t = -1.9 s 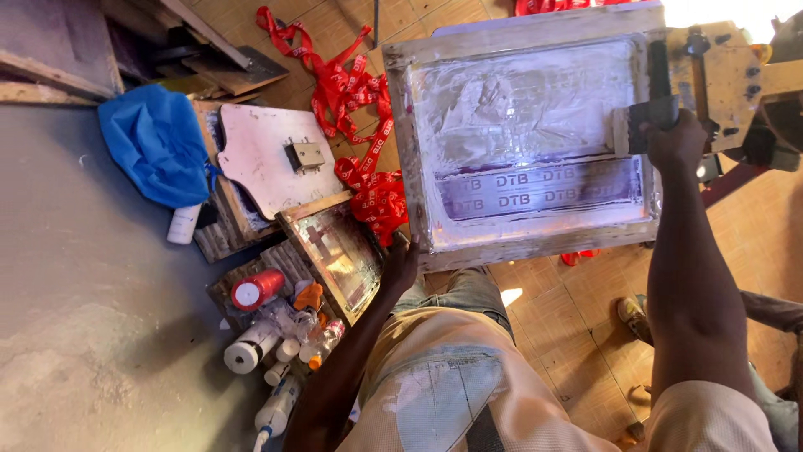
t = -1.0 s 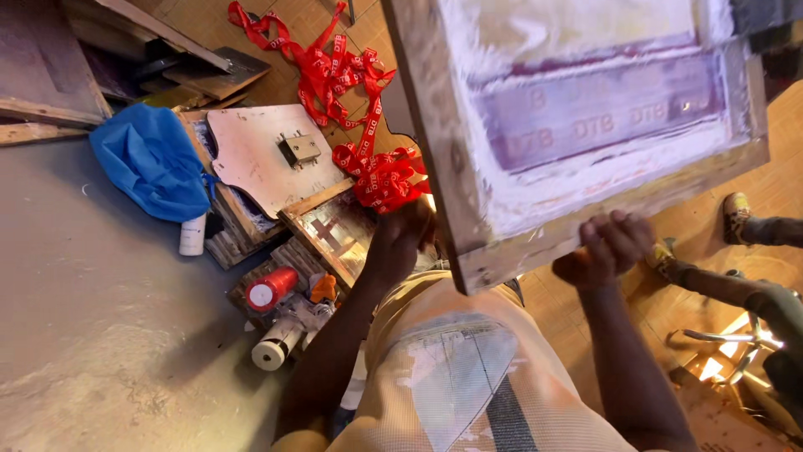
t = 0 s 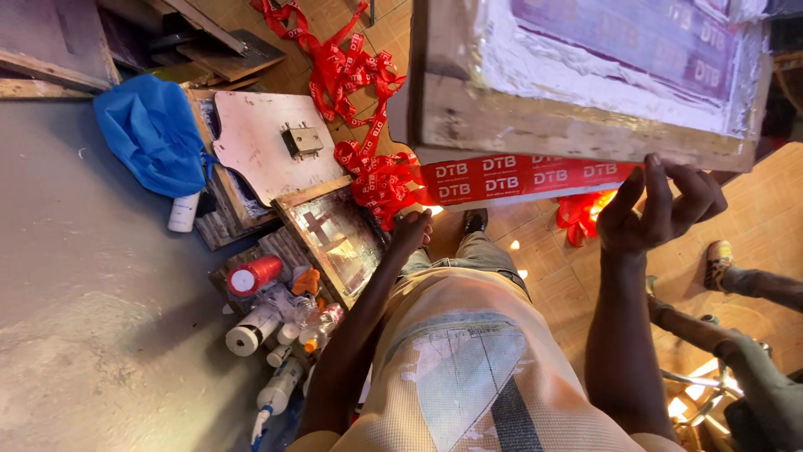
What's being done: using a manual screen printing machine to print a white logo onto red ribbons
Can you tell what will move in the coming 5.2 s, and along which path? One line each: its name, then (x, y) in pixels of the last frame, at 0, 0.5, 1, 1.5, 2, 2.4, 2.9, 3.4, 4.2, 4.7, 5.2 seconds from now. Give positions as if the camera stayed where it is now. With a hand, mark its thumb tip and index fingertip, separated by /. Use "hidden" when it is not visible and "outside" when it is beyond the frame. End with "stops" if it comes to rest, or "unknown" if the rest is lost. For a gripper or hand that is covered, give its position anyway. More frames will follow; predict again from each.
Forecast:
wooden-framed printing screen: (602, 56) (695, 6) stops
long red ribbon with white logos: (527, 183) (527, 183) (545, 186) (548, 182) (597, 171) (518, 179) (475, 190) stops
left hand: (429, 209)/(432, 223) (423, 199)/(434, 205) (430, 207)/(425, 210) (435, 208)/(430, 208) (428, 196)/(426, 194) (319, 213)/(321, 209) (279, 230)/(278, 223) (268, 234)/(270, 229) (267, 227)/(268, 220) stops
right hand: (641, 176)/(650, 162) (670, 170)/(680, 164) (674, 162)/(667, 178) (677, 162)/(693, 167) (779, 170)/(772, 160) (709, 161)/(715, 167) (655, 170)/(666, 175) (656, 169)/(669, 179) (660, 167)/(675, 176) (657, 167)/(676, 179) (658, 165)/(675, 172)

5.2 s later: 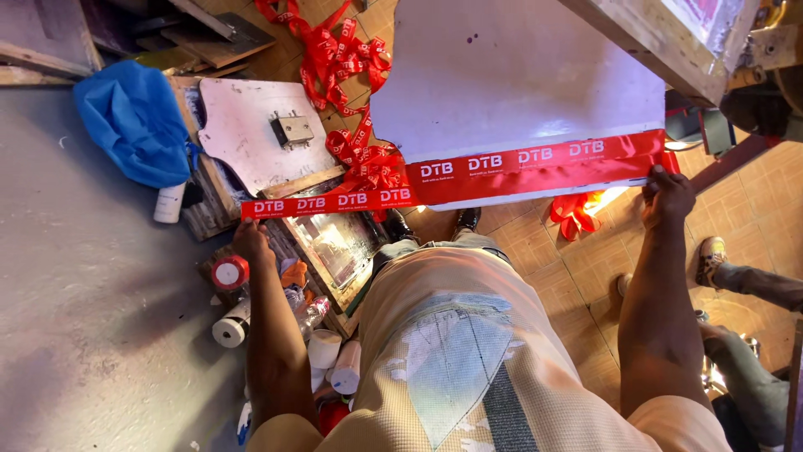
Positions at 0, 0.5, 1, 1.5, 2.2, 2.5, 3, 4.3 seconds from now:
long red ribbon with white logos: (458, 191) (459, 189) (465, 186) (528, 181) stops
long red ribbon with white logos: (534, 156) (534, 156) (534, 156) (534, 156) (526, 161) (528, 161) (529, 162) (456, 171)
left hand: (254, 223)/(254, 216) (255, 226)/(254, 216) (252, 224)/(256, 223) (452, 220)/(452, 196) (386, 176)/(380, 168) (376, 175)/(390, 182) (402, 187)/(406, 191) (258, 200)/(263, 203)
right hand: (650, 165)/(666, 173) (648, 168)/(670, 175) (653, 161)/(674, 172) (481, 210)/(485, 195) (663, 137)/(638, 143) (665, 144)/(651, 143) (683, 150)/(690, 149) (654, 156)/(655, 153)

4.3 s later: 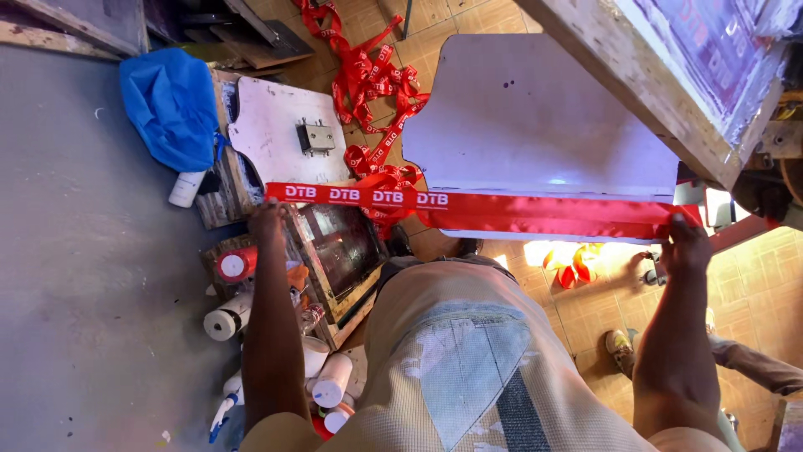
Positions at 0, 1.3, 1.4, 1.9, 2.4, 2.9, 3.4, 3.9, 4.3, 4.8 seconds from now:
wooden-framed printing screen: (684, 50) (684, 50) (684, 50) (684, 50) (684, 50) (684, 50) (684, 50) outside (617, 28) (586, 141)
long red ribbon with white logos: (477, 203) (474, 199) (474, 199) (474, 199) (569, 205) (569, 205) (569, 205) (569, 205) hidden hidden
left hand: (278, 198)/(282, 202) (260, 198)/(255, 197) (261, 198)/(254, 199) (264, 196)/(263, 195) (460, 214)/(458, 193) (450, 220)/(442, 197) (455, 216)/(448, 201) (469, 229)/(455, 238) (402, 183)/(408, 197) (384, 233)/(384, 251)
right hand: (661, 219)/(663, 216) (659, 206)/(669, 216) (660, 205)/(669, 218) (656, 204)/(669, 225) (476, 215)/(483, 206) (605, 207)/(612, 203) (625, 162)/(654, 163) (670, 147)/(674, 146) (658, 238)/(672, 234) (687, 262)/(670, 264)

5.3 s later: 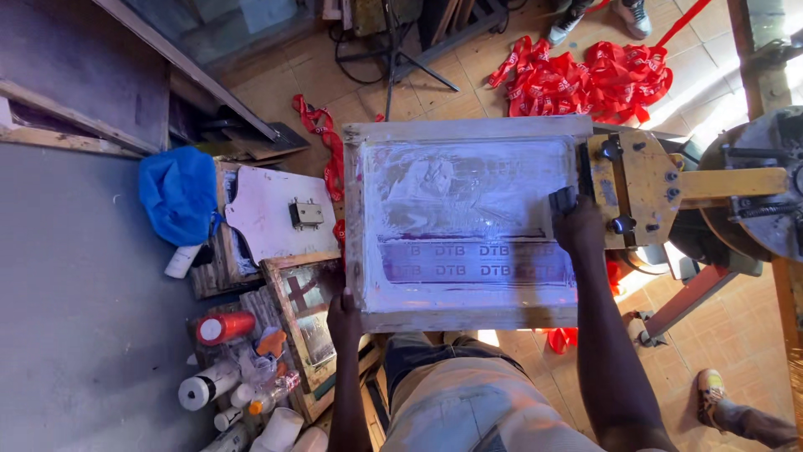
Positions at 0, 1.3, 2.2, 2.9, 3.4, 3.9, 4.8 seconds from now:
wooden-framed printing screen: (468, 226) (442, 215) (444, 214) (447, 210) (461, 213) (447, 211) (445, 218)
small dark squeegee: (562, 207) (550, 260) (454, 246) (461, 247) (304, 240) (501, 217) (391, 184)
left hand: (348, 288)/(351, 296) (355, 283)/(365, 294) (359, 283)/(363, 300) (356, 281)/(362, 291) (373, 297)/(367, 291) (354, 282)/(361, 295) (349, 295)/(347, 318)
right hand: (556, 213)/(573, 200) (562, 269)/(578, 266) (483, 266)/(489, 265) (495, 276)/(507, 271) (370, 273)/(376, 262) (541, 226)/(553, 222) (443, 312)/(448, 312)

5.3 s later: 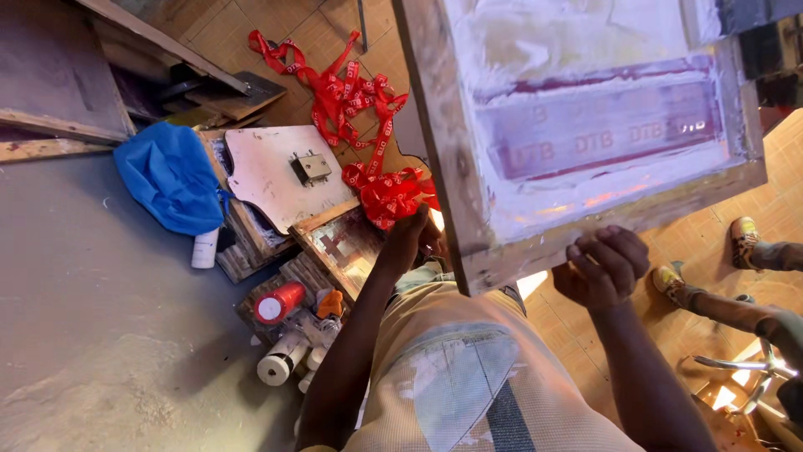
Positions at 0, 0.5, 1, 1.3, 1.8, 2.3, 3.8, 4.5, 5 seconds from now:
wooden-framed printing screen: (590, 100) (597, 75) (612, 16) (675, 4) stops
long red ribbon with white logos: hidden (556, 177) (556, 177) (556, 177) (562, 175) (561, 176) (499, 198) (487, 196) (488, 195)
left hand: (427, 207)/(442, 238) (445, 227)/(449, 240) (450, 219)/(456, 228) (453, 214)/(459, 215) (446, 214)/(449, 217) (449, 216)/(448, 214) (304, 258)/(304, 252) (289, 255)/(286, 250) (286, 251)/(289, 248)
right hand: (556, 253)/(567, 253) (601, 188)/(616, 186) (668, 141)/(668, 149) (671, 159)/(679, 160) (693, 134)/(671, 150) (689, 142)/(692, 145) (681, 152)/(686, 153) (677, 148)/(697, 160) (680, 145)/(692, 155)

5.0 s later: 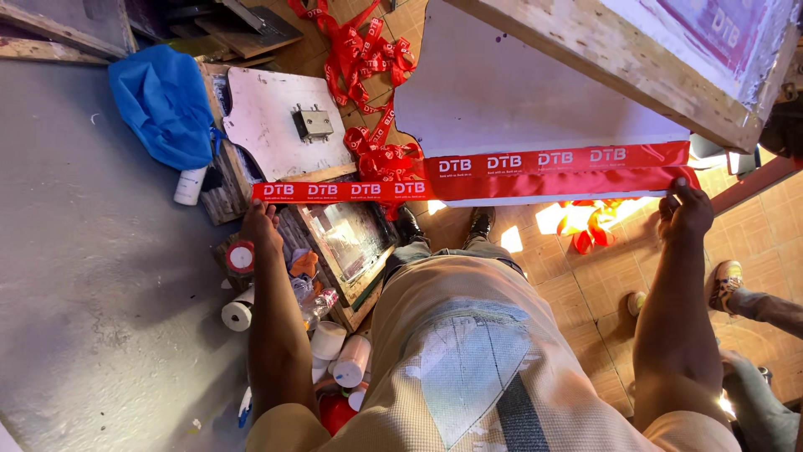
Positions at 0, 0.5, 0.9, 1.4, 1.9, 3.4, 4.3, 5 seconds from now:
long red ribbon with white logos: (470, 187) (468, 188) (468, 191) (490, 188) (552, 191) stops
long red ribbon with white logos: (555, 158) (555, 158) (555, 158) (555, 158) (555, 158) (565, 165) (485, 173) (470, 172)
left hand: (258, 202)/(262, 198) (263, 207)/(263, 200) (266, 207)/(268, 201) (310, 193)/(313, 200) (455, 217)/(463, 197) (428, 180)/(428, 182) (271, 192)/(274, 190) (253, 191)/(254, 189)
right hand: (675, 176)/(684, 188) (672, 176)/(686, 191) (672, 177)/(688, 196) (663, 177)/(687, 185) (541, 205)/(547, 192) (708, 189)/(720, 186) (703, 171)/(712, 165) (680, 159)/(688, 169)

